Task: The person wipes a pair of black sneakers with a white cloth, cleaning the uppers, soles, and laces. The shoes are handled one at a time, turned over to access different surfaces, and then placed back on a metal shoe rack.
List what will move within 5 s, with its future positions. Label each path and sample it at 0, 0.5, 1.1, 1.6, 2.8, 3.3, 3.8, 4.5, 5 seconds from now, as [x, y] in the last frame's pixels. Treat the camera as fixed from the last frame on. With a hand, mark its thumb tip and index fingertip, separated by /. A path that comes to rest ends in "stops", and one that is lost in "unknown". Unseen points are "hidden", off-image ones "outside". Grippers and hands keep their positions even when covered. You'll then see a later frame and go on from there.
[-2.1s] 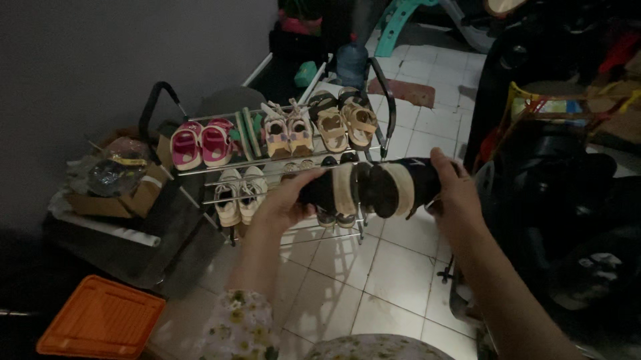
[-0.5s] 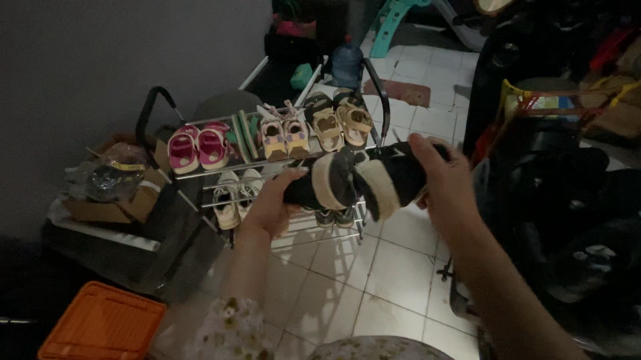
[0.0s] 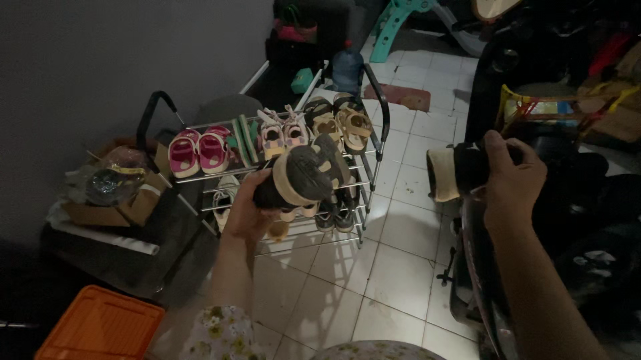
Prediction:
black sneaker with cream sole: [298, 178] [340, 185] [304, 189] [328, 203] [291, 237] [306, 256] [298, 250] [262, 113] [311, 144]
black sneaker with cream sole: [461, 172] [404, 184] [441, 163] [396, 187] [449, 183] [412, 213] [404, 260] [499, 144] [380, 117]
left hand: [263, 171]/[278, 175] [322, 171]/[325, 171] [288, 174]/[296, 180] [318, 181]/[318, 186] [306, 230]/[289, 230] [298, 241]/[296, 248] [286, 234]/[287, 243] [245, 157]/[267, 153] [307, 163]/[332, 151]
right hand: [492, 137]/[486, 147] [433, 141]/[429, 143] [476, 129]/[472, 140] [435, 152]/[427, 164] [506, 158]/[493, 155] [447, 202]/[436, 210] [422, 251]/[421, 256] [540, 148]/[505, 137] [421, 132]/[399, 125]

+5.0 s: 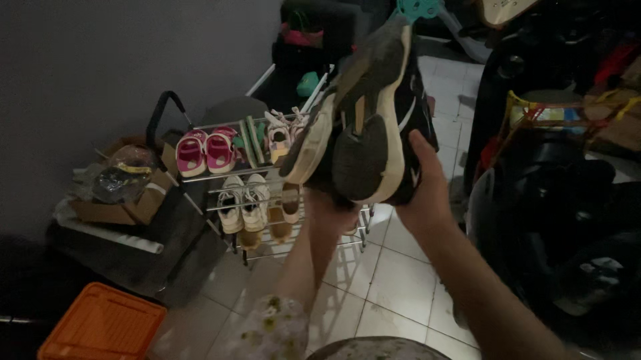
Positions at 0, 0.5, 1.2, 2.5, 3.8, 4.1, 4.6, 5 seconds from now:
black sneaker with cream sole: [314, 145] [268, 141] [304, 135] [289, 196] [284, 212] [251, 218] [192, 209] [153, 200]
black sneaker with cream sole: [383, 120] [526, 133] [436, 143] [369, 209] [332, 196] [311, 199] [289, 199] [256, 193]
left hand: [310, 164]/[336, 152] [263, 166]/[280, 159] [286, 162]/[309, 153] [310, 238]/[297, 224] [324, 249]/[327, 229] [302, 249]/[306, 228] [261, 240]/[266, 221] [226, 224]/[229, 207]
right hand: [423, 135]/[402, 128] [565, 134]/[535, 105] [479, 136]/[454, 126] [372, 240]/[374, 219] [335, 240]/[335, 239] [313, 241]/[313, 242] [270, 232]/[271, 232] [229, 217]/[229, 217]

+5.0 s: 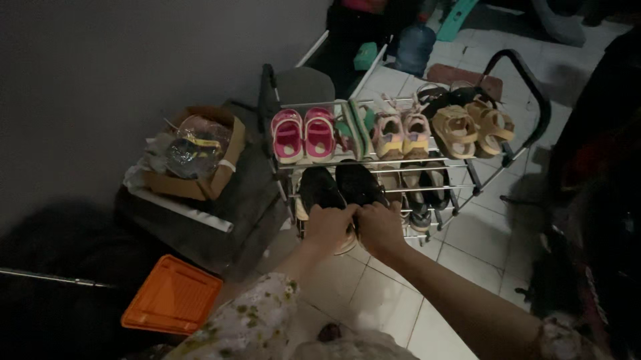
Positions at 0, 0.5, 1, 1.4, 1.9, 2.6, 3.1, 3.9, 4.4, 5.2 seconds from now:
black sneaker with cream sole: [322, 197] [305, 172] [309, 152] [307, 158] [305, 161] [358, 198] stops
black sneaker with cream sole: [361, 190] [343, 169] [351, 153] [346, 162] [341, 171] [366, 196] stops
white cloth with loops: hidden hidden hidden hidden hidden [415, 235] [486, 251] outside outside outside
left hand: [350, 228]/[354, 208] [322, 200]/[333, 184] [323, 169]/[335, 160] [317, 173]/[324, 170] [312, 189]/[314, 160] [324, 247]/[309, 215] [384, 265]/[373, 226] outside/[567, 321] outside outside
right hand: [359, 223]/[359, 223] [335, 197]/[335, 192] [339, 172]/[338, 173] [331, 181]/[333, 172] [342, 188]/[347, 169] [401, 238]/[419, 227] [478, 255]/[495, 247] outside outside outside

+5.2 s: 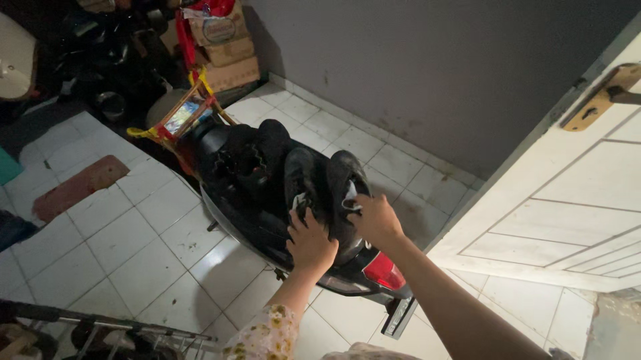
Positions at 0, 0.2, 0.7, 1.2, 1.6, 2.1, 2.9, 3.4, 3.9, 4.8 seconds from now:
black lace-up boot: [348, 190] [355, 189] [395, 171] [376, 67] [315, 49] [155, 202] outside outside outside outside
white cloth with loops: [353, 204] [365, 195] [406, 160] [418, 96] [364, 74] [252, 190] outside [44, 153] outside [102, 196]
left hand: [334, 240]/[305, 208] [339, 233]/[311, 201] [334, 221]/[311, 194] [339, 224]/[320, 195] [281, 140]/[295, 141] [166, 205]/[199, 195] outside/[83, 337] outside outside outside/[93, 344]
right hand: [351, 219]/[357, 206] [361, 207]/[369, 191] [396, 171]/[410, 163] [397, 98]/[420, 84] [338, 82]/[358, 65] [239, 200]/[238, 174] outside [87, 149]/[94, 147] [4, 298]/outside [91, 184]/[58, 175]

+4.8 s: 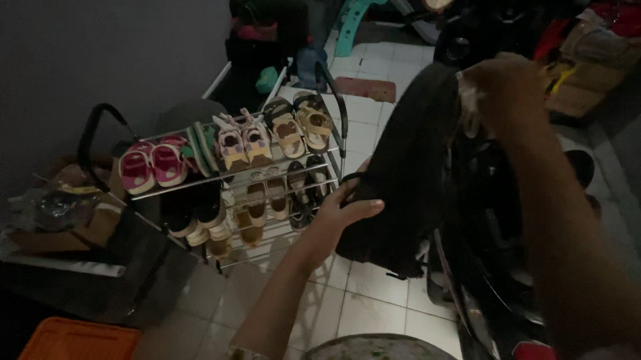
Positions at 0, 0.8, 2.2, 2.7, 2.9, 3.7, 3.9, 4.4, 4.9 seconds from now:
black lace-up boot: [406, 180] [397, 154] [343, 136] [349, 106] [342, 100] [342, 102] [324, 110] [345, 113] [346, 130]
white cloth with loops: [468, 100] [472, 47] [365, 72] [393, 41] [374, 66] [387, 77] [361, 107] [412, 112] [416, 106]
left hand: [380, 203]/[371, 175] [343, 179]/[377, 178] [296, 162]/[374, 147] [302, 132]/[374, 129] [297, 119]/[370, 114] [302, 104]/[350, 84] [291, 119]/[335, 96] [309, 122]/[355, 113] [318, 121]/[350, 138]
right hand: [473, 87]/[467, 67] [489, 59]/[487, 37] [373, 90]/[359, 83] [416, 56]/[405, 41] [394, 97]/[375, 78] [396, 107]/[379, 92] [391, 115]/[374, 96] [427, 128]/[410, 101] [443, 114]/[418, 96]

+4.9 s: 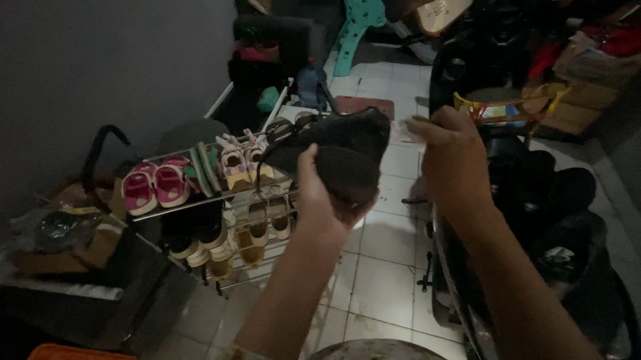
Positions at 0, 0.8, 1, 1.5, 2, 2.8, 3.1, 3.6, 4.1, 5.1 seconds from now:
black lace-up boot: [339, 152] [363, 153] [363, 156] [343, 160] [335, 147] [321, 148] [320, 146] [312, 132] [332, 111] [364, 149]
white cloth with loops: [406, 129] [420, 117] [418, 110] [385, 118] [396, 161] [403, 151] [423, 128] [349, 128] [429, 66] [380, 71]
left hand: [310, 144]/[343, 159] [328, 140]/[366, 158] [329, 147]/[362, 162] [316, 145]/[345, 161] [298, 140]/[335, 149] [287, 142]/[322, 153] [292, 134]/[320, 153] [315, 134]/[317, 151] [321, 122]/[299, 114] [367, 165]/[310, 152]
right hand: [433, 136]/[408, 119] [421, 111]/[414, 108] [412, 112]/[415, 103] [399, 139]/[383, 118] [405, 168]/[392, 155] [416, 152]/[403, 139] [457, 144]/[421, 125] [372, 147]/[349, 122] [446, 85]/[442, 94] [380, 72]/[380, 66]

